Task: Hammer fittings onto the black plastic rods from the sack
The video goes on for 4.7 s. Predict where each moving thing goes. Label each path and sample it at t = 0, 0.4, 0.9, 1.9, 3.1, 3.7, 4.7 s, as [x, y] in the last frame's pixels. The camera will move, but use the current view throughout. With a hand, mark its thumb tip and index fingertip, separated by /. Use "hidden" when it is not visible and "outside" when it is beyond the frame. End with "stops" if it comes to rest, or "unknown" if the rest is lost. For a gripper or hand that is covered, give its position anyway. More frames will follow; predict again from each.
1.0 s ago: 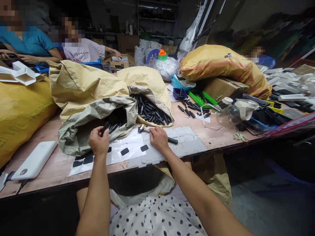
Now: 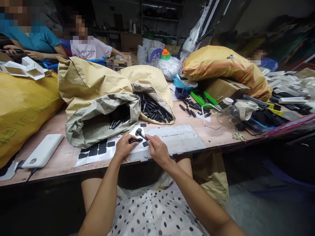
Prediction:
small hammer with black handle: [155, 146] [155, 148] [159, 149] [157, 132] [156, 132] [158, 134] [155, 146]
black plastic rod: [135, 140] [135, 140] [136, 140] [145, 178] hidden hidden hidden
left hand: [137, 142]/[136, 140] [137, 143]/[136, 141] [137, 143]/[137, 140] [146, 182]/[146, 180] [112, 121]/[112, 123] [134, 142]/[133, 140] [134, 142]/[135, 140]
right hand: [149, 141]/[143, 134] [148, 144]/[140, 137] [152, 144]/[145, 138] [150, 130]/[147, 127] [149, 130]/[146, 127] [151, 130]/[147, 127] [148, 143]/[142, 138]

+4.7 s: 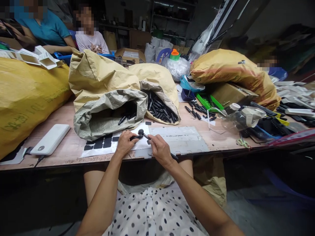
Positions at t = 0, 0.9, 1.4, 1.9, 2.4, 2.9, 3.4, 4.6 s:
small hammer with black handle: [158, 145] [158, 134] [158, 133] [158, 133] [157, 133] [159, 134] [157, 146] [159, 132]
black plastic rod: hidden hidden hidden hidden [125, 120] [138, 137] stops
left hand: [137, 139]/[138, 137] [138, 139]/[139, 138] [142, 173]/[144, 168] [127, 118]/[126, 118] [126, 121]/[125, 120] [139, 139]/[139, 136] stops
right hand: [151, 141]/[145, 136] [152, 131]/[148, 127] [151, 131]/[148, 128] [151, 131]/[148, 128] [151, 131]/[148, 127] [153, 130]/[149, 126] [150, 142]/[144, 136] [152, 130]/[149, 126]

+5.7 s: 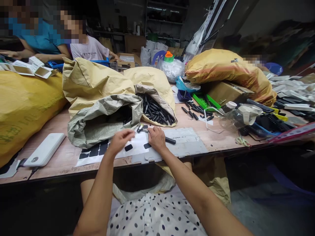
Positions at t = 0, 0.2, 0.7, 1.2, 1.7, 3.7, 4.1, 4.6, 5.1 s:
small hammer with black handle: [156, 135] [156, 135] [156, 135] [158, 137] [151, 148] [156, 134] stops
black plastic rod: hidden hidden [129, 132] [136, 140] [135, 140] hidden hidden hidden hidden
left hand: [135, 134]/[136, 135] [120, 120]/[120, 116] [130, 133]/[130, 130] [137, 142]/[136, 140] [136, 143]/[134, 142] unknown
right hand: [149, 133]/[147, 130] [149, 133]/[146, 130] [149, 133]/[146, 130] [150, 133]/[145, 129] [144, 145]/[136, 140] [149, 132]/[147, 130] stops

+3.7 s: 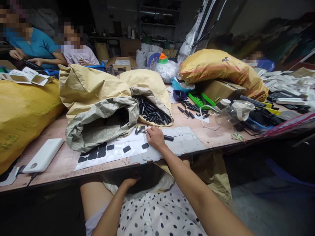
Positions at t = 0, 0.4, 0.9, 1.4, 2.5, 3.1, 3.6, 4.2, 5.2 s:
small hammer with black handle: [155, 134] [154, 134] [154, 134] [155, 134] [152, 151] [158, 143] [158, 136] stops
black plastic rod: hidden hidden hidden [125, 132] [132, 143] [133, 143] [133, 142] hidden hidden
right hand: [147, 133]/[145, 131] [147, 133]/[145, 131] [147, 133]/[145, 132] [147, 133]/[145, 131] [145, 148]/[137, 142] [150, 140]/[144, 134] [150, 135]/[147, 132] stops

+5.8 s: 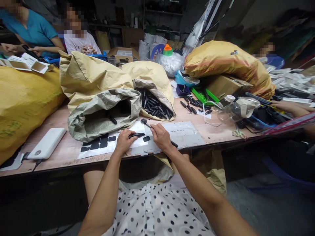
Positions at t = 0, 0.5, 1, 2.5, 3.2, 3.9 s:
small hammer with black handle: [159, 133] [155, 141] [160, 137] [156, 129] stops
black plastic rod: [113, 120] [113, 120] [113, 120] [113, 120] [125, 128] [135, 134]
left hand: [135, 137]/[136, 134] [135, 137]/[136, 137] [136, 137]/[137, 134] [145, 174]/[144, 174] unknown
right hand: [152, 129]/[147, 125] [147, 138]/[139, 134] [152, 134]/[145, 128] [148, 127]/[147, 126] stops

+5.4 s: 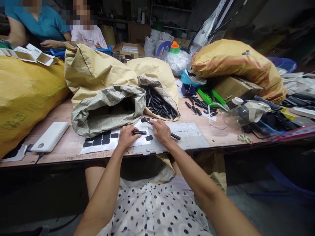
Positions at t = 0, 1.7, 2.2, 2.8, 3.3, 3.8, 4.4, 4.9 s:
small hammer with black handle: [160, 129] [158, 129] [158, 129] [158, 128] [157, 141] [162, 143] [159, 128] [158, 128]
black plastic rod: hidden hidden [134, 131] [135, 133] [136, 133] [137, 134] [137, 134] [147, 166]
right hand: [153, 126]/[148, 121] [150, 127]/[149, 125] [150, 126]/[149, 124] [150, 125]/[149, 125] [148, 136]/[141, 130] [152, 138]/[146, 132] [151, 125]/[148, 123] [150, 126]/[148, 124]

